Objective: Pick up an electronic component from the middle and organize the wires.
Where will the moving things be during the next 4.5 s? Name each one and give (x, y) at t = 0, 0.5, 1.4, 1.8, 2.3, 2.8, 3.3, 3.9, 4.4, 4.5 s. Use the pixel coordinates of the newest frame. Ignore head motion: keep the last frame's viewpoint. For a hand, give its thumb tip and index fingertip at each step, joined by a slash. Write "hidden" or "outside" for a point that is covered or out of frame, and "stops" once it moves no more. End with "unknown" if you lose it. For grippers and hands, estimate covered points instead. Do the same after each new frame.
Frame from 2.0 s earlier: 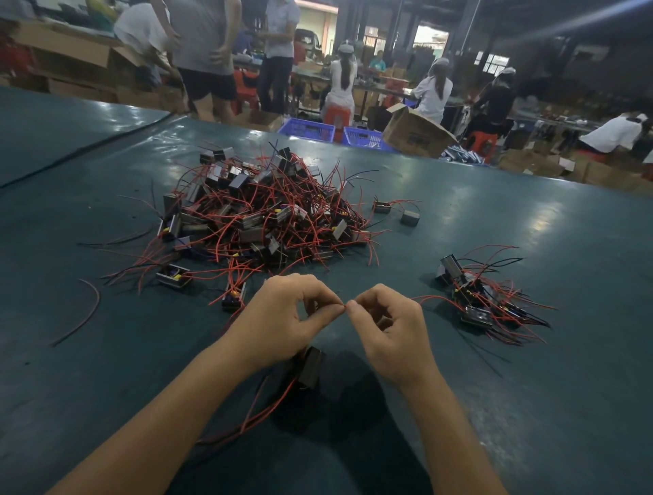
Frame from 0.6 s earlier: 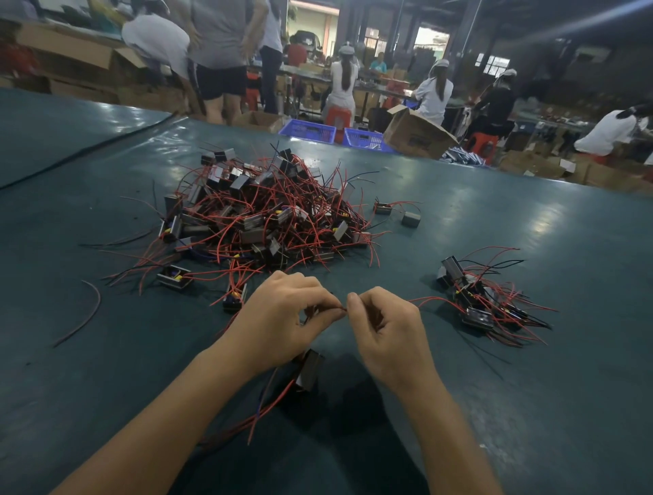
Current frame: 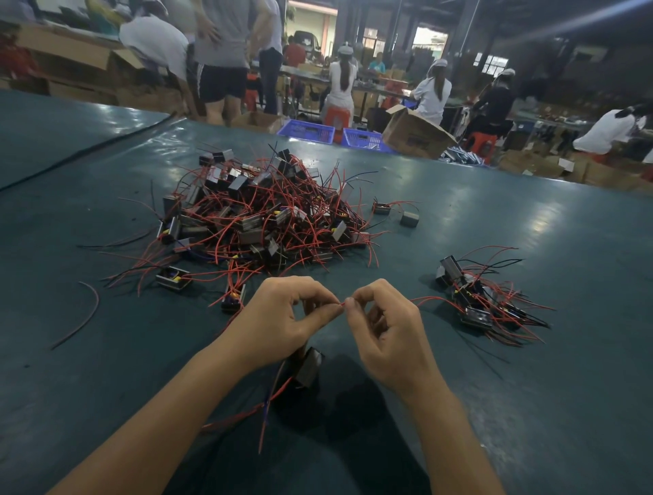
left hand: (340, 309)/(340, 308) (342, 315)/(342, 314) (334, 303)/(339, 305) (338, 309)/(340, 309) (333, 302)/(335, 305) (336, 305)/(338, 305) (336, 305)/(338, 304) (335, 302)/(338, 301) (326, 284)/(332, 283) (330, 287)/(335, 292)
right hand: (348, 298)/(350, 309) (352, 298)/(363, 331) (343, 297)/(342, 296) (346, 299)/(352, 322) (341, 301)/(338, 298) (344, 299)/(342, 311) (346, 298)/(344, 311) (347, 294)/(347, 305) (341, 295)/(342, 304) (342, 295)/(342, 304)

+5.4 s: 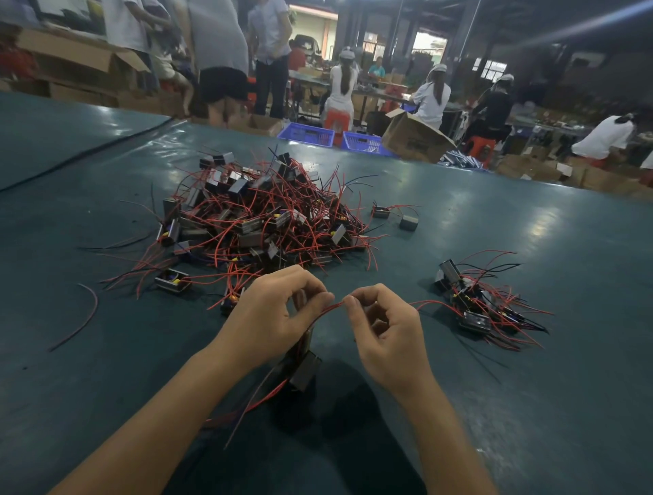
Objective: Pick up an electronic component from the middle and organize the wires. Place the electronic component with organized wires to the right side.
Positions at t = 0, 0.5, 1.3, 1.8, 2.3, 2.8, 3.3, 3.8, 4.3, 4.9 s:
joined pair of black components with red wires: (301, 365) (302, 365) (333, 352) (431, 284) (429, 288) stops
black component with red and black wires: (230, 303) (230, 303) (230, 303) (274, 295) (290, 304) (350, 334) (356, 333) (364, 338) hidden hidden
black component with red and black wires: hidden hidden hidden hidden hidden hidden (289, 301) (316, 344) (319, 342) (330, 340)
black component with yellow and blue insides and red wires: (172, 281) (172, 281) (172, 281) (172, 281) (172, 281) (172, 281) (218, 296) (217, 304) stops
left hand: (332, 296)/(326, 299) (335, 294)/(337, 287) (332, 317)/(335, 289) (291, 286)/(295, 280) (309, 309)/(297, 262) (310, 282)/(304, 260) (302, 300)/(305, 269) (299, 303)/(298, 287) (329, 342)/(317, 326) (313, 317)/(318, 300)
right hand: (345, 298)/(346, 308) (344, 298)/(345, 306) (375, 279)/(373, 295) (472, 282)/(485, 266) (394, 288)/(406, 268) (351, 302)/(345, 312) (358, 299)/(353, 308) (366, 302)/(361, 307) stops

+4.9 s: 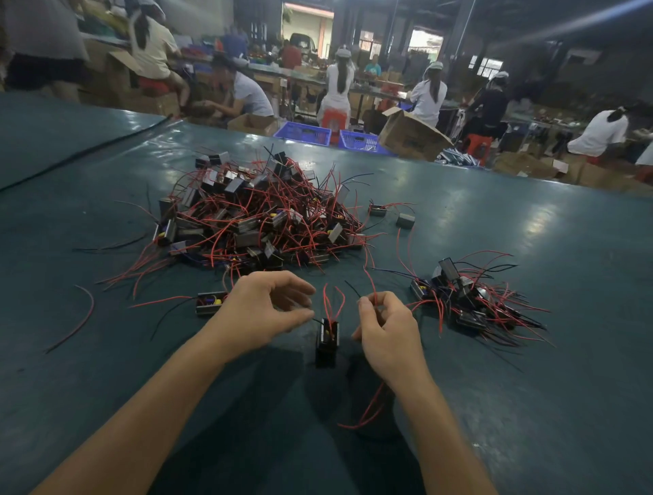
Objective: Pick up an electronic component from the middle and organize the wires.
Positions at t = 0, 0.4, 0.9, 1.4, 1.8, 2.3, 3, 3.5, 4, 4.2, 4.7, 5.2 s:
black component with red and black wires: hidden hidden (350, 357) (376, 342) (367, 351) (350, 351) (344, 360) (328, 359) (326, 361) (326, 362) (326, 369) (326, 371)
black component with red and black wires: (328, 338) (321, 329) (315, 331) (317, 312) (272, 329) (284, 358) (288, 360) (290, 365) (289, 360) (286, 360) (289, 367) (293, 366)
left hand: (310, 315)/(314, 298) (302, 287)/(308, 274) (333, 331)/(334, 308) (310, 293)/(314, 299) (297, 280)/(297, 290) (312, 296)/(316, 300) (309, 288)/(312, 291) (321, 293)/(328, 294) (331, 300)/(327, 291) (328, 298)/(326, 290) (326, 301)/(334, 288) (331, 306)/(337, 314)
right hand: (361, 296)/(359, 308) (353, 293)/(351, 304) (346, 297)/(341, 305) (380, 283)/(374, 292) (359, 293)/(357, 304) (342, 302)/(340, 295) (340, 300)/(337, 312) (325, 307)/(323, 303) (336, 310)/(331, 285) (336, 302)/(332, 296) (331, 301)/(327, 301) (338, 294)/(333, 303)

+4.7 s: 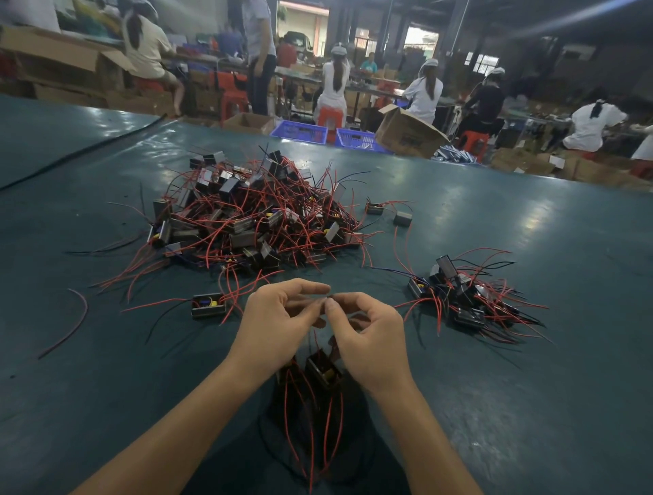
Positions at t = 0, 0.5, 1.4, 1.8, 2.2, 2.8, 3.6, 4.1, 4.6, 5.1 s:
black component with red and black wires: (323, 371) (323, 373) (325, 372) (319, 367) (319, 363) (317, 363) (309, 369) (306, 372) (298, 365) (303, 360)
left hand: (323, 302)/(331, 288) (329, 306)/(335, 314) (336, 312)/(340, 316) (332, 306)/(339, 307) (332, 302)/(338, 310) (331, 305)/(334, 307) (328, 321)/(330, 319) (330, 309)/(332, 316) (329, 304)/(331, 314) (334, 308)/(335, 310)
right hand: (328, 301)/(324, 301) (335, 294)/(330, 303) (352, 292)/(355, 278) (339, 293)/(346, 276) (339, 292)/(340, 292) (338, 291)/(331, 305) (331, 297)/(327, 311) (335, 305)/(334, 286) (343, 310)/(333, 287) (337, 297)/(333, 320)

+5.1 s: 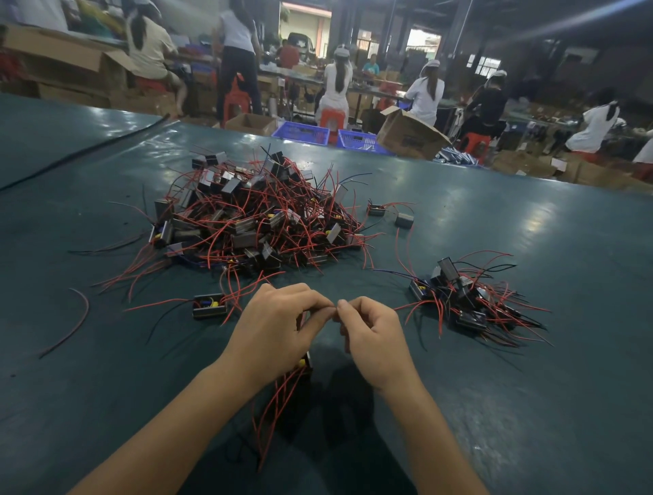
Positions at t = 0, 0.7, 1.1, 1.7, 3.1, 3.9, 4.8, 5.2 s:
black component with red and black wires: (303, 362) (298, 366) (300, 359) (313, 358) stops
black component with red and black wires: (282, 366) (281, 354) (286, 353) (293, 352) (296, 365) (296, 368) (295, 366) (299, 361)
left hand: (335, 310)/(336, 312) (327, 294)/(326, 314) (332, 305)/(328, 310) (333, 291)/(337, 310) (333, 305)/(333, 318) stops
right hand: (338, 299)/(334, 323) (332, 297)/(328, 299) (334, 301)/(334, 321) (338, 290)/(333, 295) (336, 293)/(335, 313) (334, 298)/(325, 308) (337, 295)/(330, 302) (339, 294)/(333, 303)

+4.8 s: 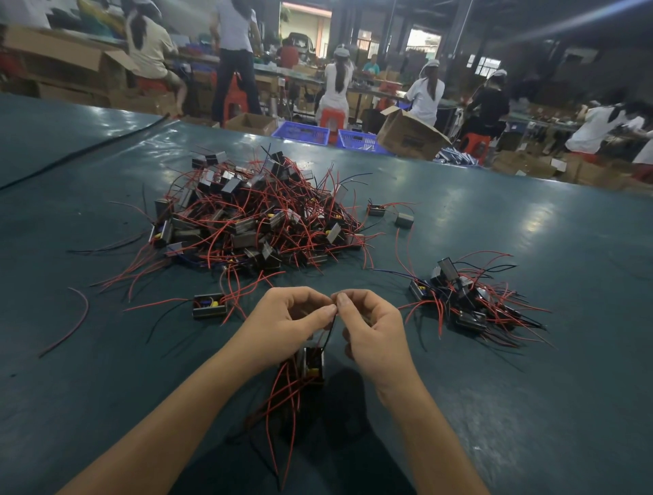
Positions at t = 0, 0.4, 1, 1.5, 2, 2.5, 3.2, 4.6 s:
black component with red and black wires: (313, 364) (317, 361) (314, 362) (313, 361) (312, 362) (303, 364) (306, 363) (300, 361)
black component with red and black wires: (295, 365) (299, 360) (297, 363) (295, 365) (294, 364) (282, 357) (287, 366) (279, 354)
left hand: (334, 308)/(340, 309) (332, 304)/(338, 313) (334, 312)/(335, 328) (337, 311)/(341, 318) (333, 310)/(335, 322) (330, 302)/(331, 322) (339, 309)/(339, 326) (327, 298)/(331, 312)
right hand: (337, 294)/(330, 302) (339, 293)/(332, 302) (333, 300)/(328, 309) (336, 294)/(337, 312) (335, 296)/(332, 315) (329, 300)/(328, 301) (342, 284)/(338, 314) (332, 297)/(332, 306)

